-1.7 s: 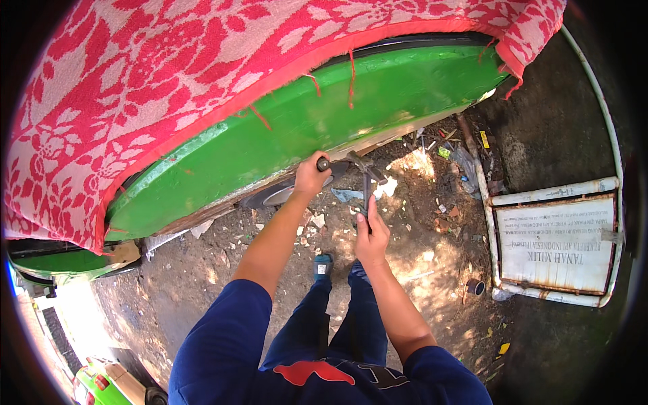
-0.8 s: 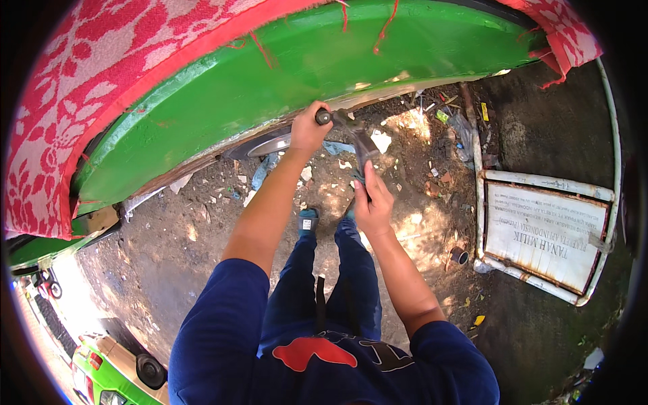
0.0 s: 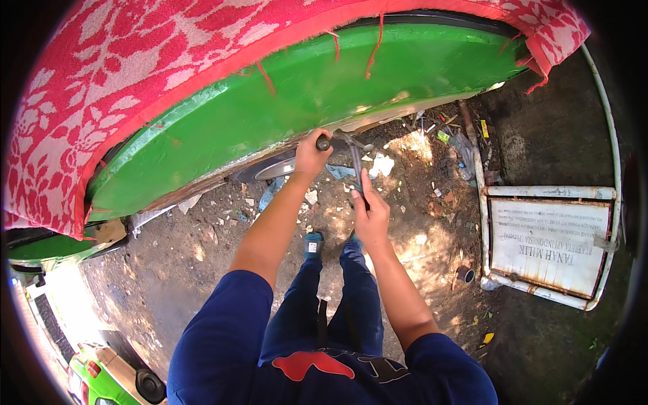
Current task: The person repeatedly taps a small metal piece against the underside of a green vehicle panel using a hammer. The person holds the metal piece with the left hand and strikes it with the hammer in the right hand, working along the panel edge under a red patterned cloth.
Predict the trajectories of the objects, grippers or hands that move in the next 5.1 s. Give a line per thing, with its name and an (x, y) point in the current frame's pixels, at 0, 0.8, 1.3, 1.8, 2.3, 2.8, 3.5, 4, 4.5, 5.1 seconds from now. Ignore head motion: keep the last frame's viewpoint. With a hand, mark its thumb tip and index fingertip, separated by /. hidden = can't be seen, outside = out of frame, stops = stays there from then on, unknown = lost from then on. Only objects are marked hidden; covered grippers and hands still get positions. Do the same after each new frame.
metal hammer with dark grip: (358, 170) (383, 189) (392, 195) (390, 178) (375, 162) (401, 157) (399, 187) (399, 190) (377, 170) (366, 166)
black-handled screwdriver-like chisel: (323, 142) (327, 179) (323, 165) (335, 134) (337, 133) (337, 135) (310, 186) (319, 162) (331, 135) (330, 136)
left hand: (329, 146)/(325, 134) (321, 181)/(332, 173) (322, 168)/(331, 159) (337, 145)/(334, 130) (340, 143)/(338, 129) (339, 144)/(335, 131) (309, 189)/(315, 179) (320, 166)/(325, 154) (333, 144)/(331, 130) (335, 146)/(330, 132)
right hand: (353, 192)/(362, 168) (376, 210)/(389, 189) (384, 215)/(397, 194) (385, 197)/(395, 176) (376, 180)/(386, 160) (389, 175)/(403, 157) (392, 202)/(402, 183) (391, 206)/(402, 186) (368, 186)/(380, 165) (364, 183)/(376, 161)

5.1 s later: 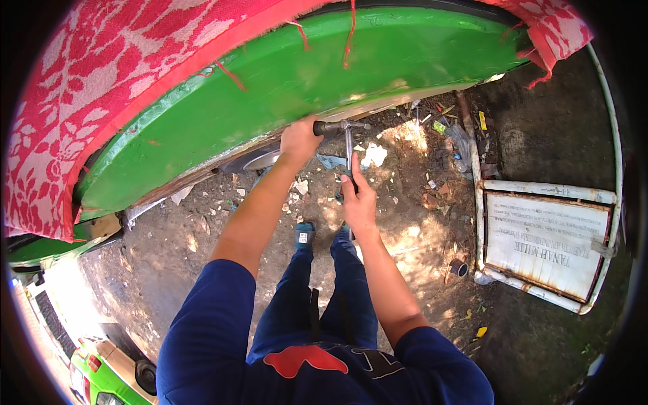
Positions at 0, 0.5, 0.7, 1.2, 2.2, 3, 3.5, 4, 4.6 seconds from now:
metal hammer with dark grip: (350, 160) (381, 162) (383, 174) (359, 178) (339, 174) (359, 187) (313, 163) (325, 164) (331, 174)
black-handled screwdriver-like chisel: (316, 128) (311, 138) (303, 157) (301, 145) (287, 160) (289, 144) (299, 135) stops
left hand: (320, 138)/(316, 124) (313, 147)/(312, 134) (304, 158)/(307, 147) (306, 149)/(304, 137) (293, 165)/(290, 155) (300, 148)/(299, 137) (308, 139)/(306, 129) stops
right hand: (348, 178)/(361, 155) (369, 179)/(385, 158) (373, 191)/(386, 172) (354, 200)/(363, 177) (337, 194)/(342, 171) (351, 209)/(361, 186) (321, 188)/(317, 165) (328, 183)/(327, 159) (327, 192)/(326, 168)

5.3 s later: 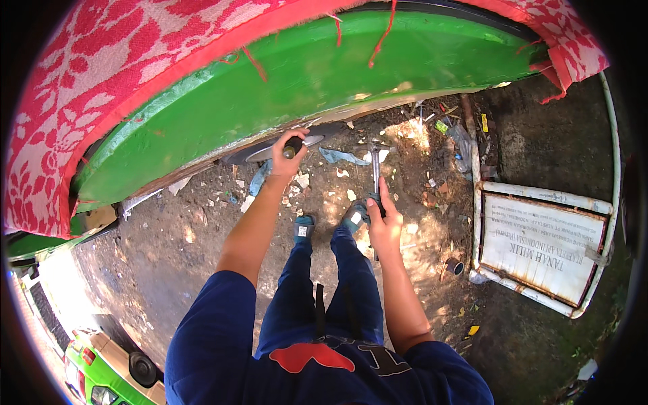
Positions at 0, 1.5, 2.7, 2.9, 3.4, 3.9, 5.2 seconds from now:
metal hammer with dark grip: (377, 180) (310, 159) (334, 179) (355, 184) (376, 187) (377, 194) (374, 205)
black-handled screwdriver-like chisel: (294, 145) (301, 131) (305, 150) (312, 155) (285, 140) stops
left hand: (305, 147)/(303, 137) (311, 139)/(309, 129) (316, 154)/(313, 143) (321, 156)/(318, 145) (298, 142)/(294, 131) (302, 148)/(300, 136) (301, 142)/(294, 132)
right hand: (371, 202)/(382, 179) (331, 190)/(316, 167) (346, 207)/(339, 181) (362, 211)/(362, 185) (377, 211)/(381, 188) (376, 220)/(382, 197) (370, 230)/(377, 206)

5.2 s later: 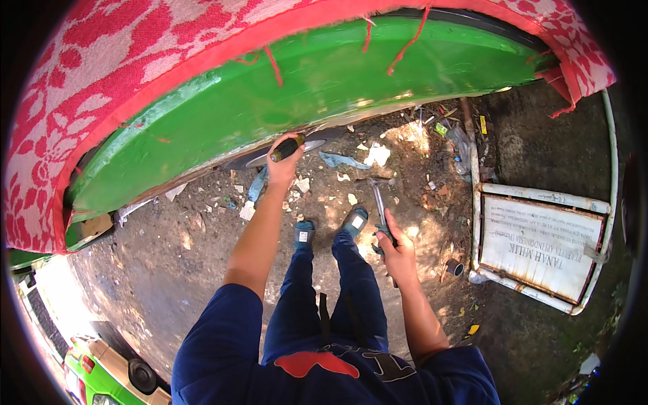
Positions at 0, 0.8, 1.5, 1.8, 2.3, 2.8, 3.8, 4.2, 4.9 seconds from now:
metal hammer with dark grip: (382, 212) (295, 167) (308, 163) (318, 163) (333, 166) (405, 165) (403, 201) (400, 210) (414, 215)
black-handled screwdriver-like chisel: (289, 147) (295, 142) (302, 136) (305, 134) (306, 134) (324, 146) (313, 137) (315, 137) (311, 154)
left hand: (305, 148)/(297, 138) (307, 142)/(304, 134) (316, 138)/(312, 129) (317, 135)/(314, 128) (314, 136)/(314, 127) (329, 145)/(323, 136) (313, 148)/(305, 129) (316, 148)/(307, 132) (319, 157)/(307, 149)
right hand: (378, 237)/(384, 213) (323, 189)/(297, 167) (332, 189)/(313, 164) (345, 181)/(325, 158) (355, 187)/(338, 164) (407, 188)/(409, 161) (400, 226)/(406, 205) (395, 236)/(404, 213) (405, 236)/(417, 214)

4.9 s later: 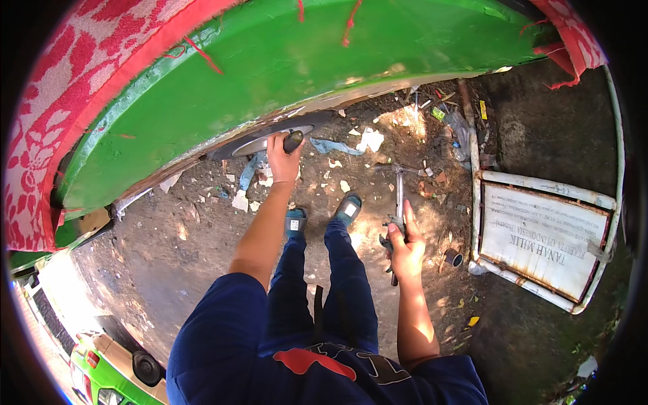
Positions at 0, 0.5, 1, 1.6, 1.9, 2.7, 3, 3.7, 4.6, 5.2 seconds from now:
metal hammer with dark grip: (400, 205) (388, 210) (387, 219) (385, 220) (384, 220) (385, 216) (385, 215) (381, 208) (276, 180) (292, 145)
black-handled screwdriver-like chisel: (294, 140) (269, 139) (278, 133) (278, 132) (273, 127) (275, 135) (275, 132) (270, 133) (282, 122) (288, 119)
left hand: (302, 143)/(289, 135) (290, 135)/(278, 128) (292, 128)/(287, 121) (294, 127)/(286, 120) (291, 120)/(285, 116) (290, 134)/(285, 124) (289, 130)/(285, 122) (282, 133)/(282, 124) (296, 119)/(292, 113) (300, 121)/(295, 115)
right hand: (390, 227)/(404, 203) (378, 230)/(384, 215) (377, 238)/(382, 225) (375, 238)/(380, 226) (375, 239)/(378, 227) (375, 234)/(383, 220) (375, 234)/(382, 219) (374, 227)/(376, 219) (319, 192)/(283, 174) (325, 172)/(297, 148)

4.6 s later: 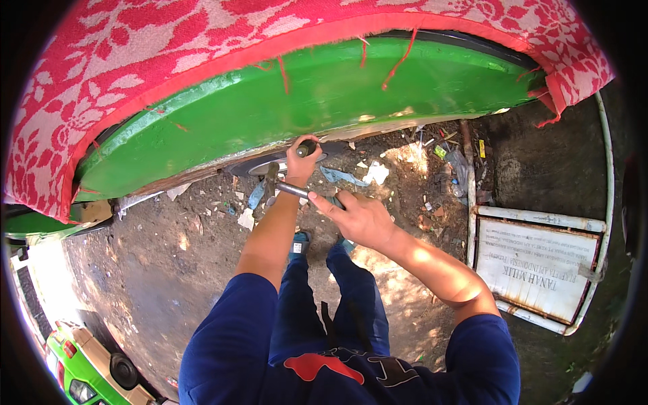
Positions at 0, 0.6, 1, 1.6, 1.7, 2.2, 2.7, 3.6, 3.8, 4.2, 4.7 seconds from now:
metal hammer with dark grip: (306, 194) (322, 166) (327, 169) (363, 159) (375, 166) (400, 189) (403, 204) (398, 239) (398, 243) stops
black-handled screwdriver-like chisel: (307, 147) (312, 145) (311, 148) (320, 156) (322, 160) (336, 170) (321, 182) (318, 169) (319, 166) (312, 155) (312, 181)
left hand: (319, 146)/(317, 140) (323, 148)/(319, 142) (319, 145)/(317, 140) (330, 153)/(326, 146) (330, 155)/(327, 148) (333, 174)/(339, 162) (321, 186)/(326, 171) (327, 169)/(326, 158) (328, 165)/(326, 155) (328, 157)/(320, 145) (325, 184)/(320, 169)
right hand: (341, 209)/(314, 189) (347, 193)/(328, 168) (349, 191)/(332, 166) (371, 185)/(367, 155) (381, 192)/(381, 163) (399, 212)/(405, 187) (400, 226)/(408, 202) (391, 258)/(401, 239) (390, 262)/(402, 244) stops

